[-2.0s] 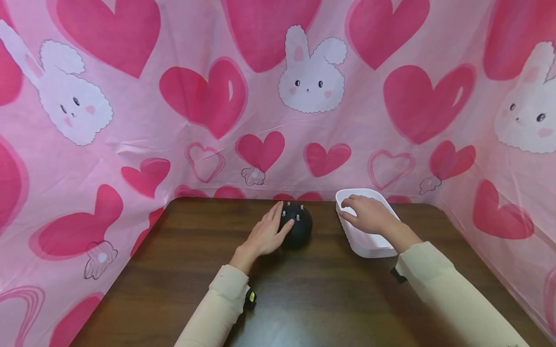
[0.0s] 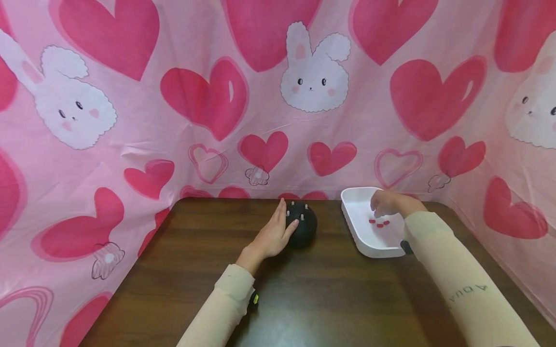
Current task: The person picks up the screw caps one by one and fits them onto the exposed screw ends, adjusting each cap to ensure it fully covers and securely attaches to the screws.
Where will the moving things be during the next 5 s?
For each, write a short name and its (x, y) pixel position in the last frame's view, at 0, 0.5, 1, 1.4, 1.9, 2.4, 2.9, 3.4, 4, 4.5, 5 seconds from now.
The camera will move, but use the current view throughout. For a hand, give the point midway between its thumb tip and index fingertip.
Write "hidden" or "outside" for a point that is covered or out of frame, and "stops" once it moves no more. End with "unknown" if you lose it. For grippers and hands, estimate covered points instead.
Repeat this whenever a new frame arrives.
small red screw cap: (380, 226) (380, 226) (380, 229) (381, 232) (370, 232) (361, 219) (356, 215) (346, 211) (336, 209) (328, 206) (319, 204)
right hand: (375, 214) (377, 220) (380, 227) (381, 231) (371, 233) (361, 220) (357, 214) (346, 209) (334, 208) (326, 207) (317, 204)

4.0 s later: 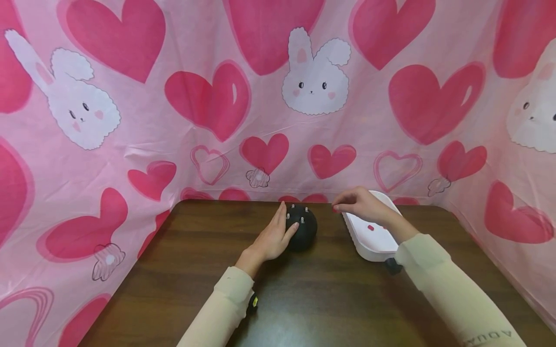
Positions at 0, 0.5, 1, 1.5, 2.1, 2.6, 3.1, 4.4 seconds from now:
small red screw cap: (336, 210) (328, 208) (320, 205) (308, 202) (302, 199) (298, 198) (296, 200) (292, 204)
right hand: (334, 209) (326, 209) (318, 205) (308, 203) (300, 199) (297, 198) (295, 200) (291, 205)

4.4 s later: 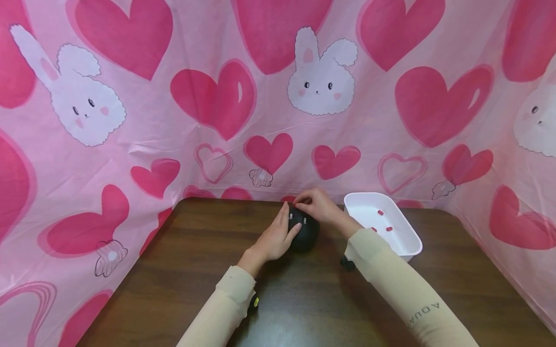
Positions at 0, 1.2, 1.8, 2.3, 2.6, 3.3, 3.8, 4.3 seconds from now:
right hand: (294, 205) (306, 205) (321, 208) (337, 211) (345, 212) (364, 212) (370, 217) (380, 221)

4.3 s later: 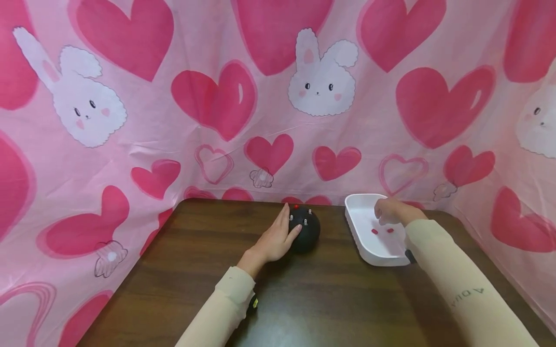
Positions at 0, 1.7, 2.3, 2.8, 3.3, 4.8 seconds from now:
small red screw cap: (390, 230) hidden (375, 238) (367, 226) (360, 215) (337, 207)

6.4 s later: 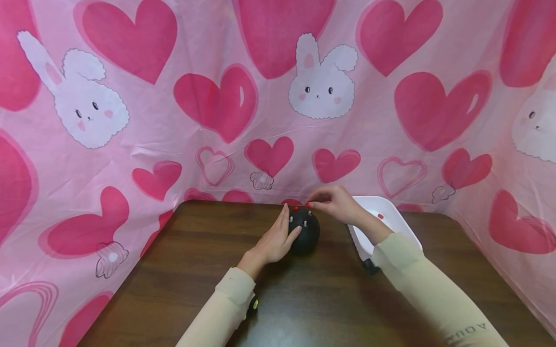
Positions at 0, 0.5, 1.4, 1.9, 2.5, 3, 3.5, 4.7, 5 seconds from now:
small red screw cap: (309, 206) (304, 208) (294, 213) (293, 216) stops
right hand: (308, 205) (302, 208) (294, 213) (291, 216) (290, 218) (288, 220) (293, 220) (324, 218) (332, 217)

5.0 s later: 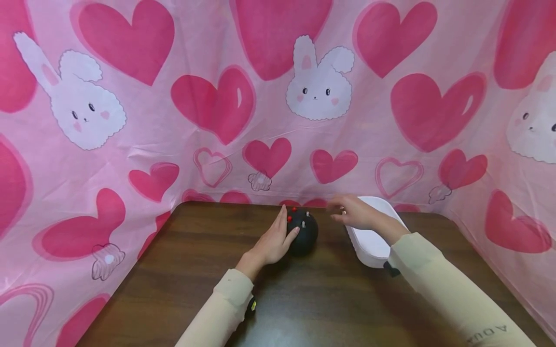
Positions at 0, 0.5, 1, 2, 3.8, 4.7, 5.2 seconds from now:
right hand: (330, 217) (340, 214) (349, 215) (351, 219) unknown

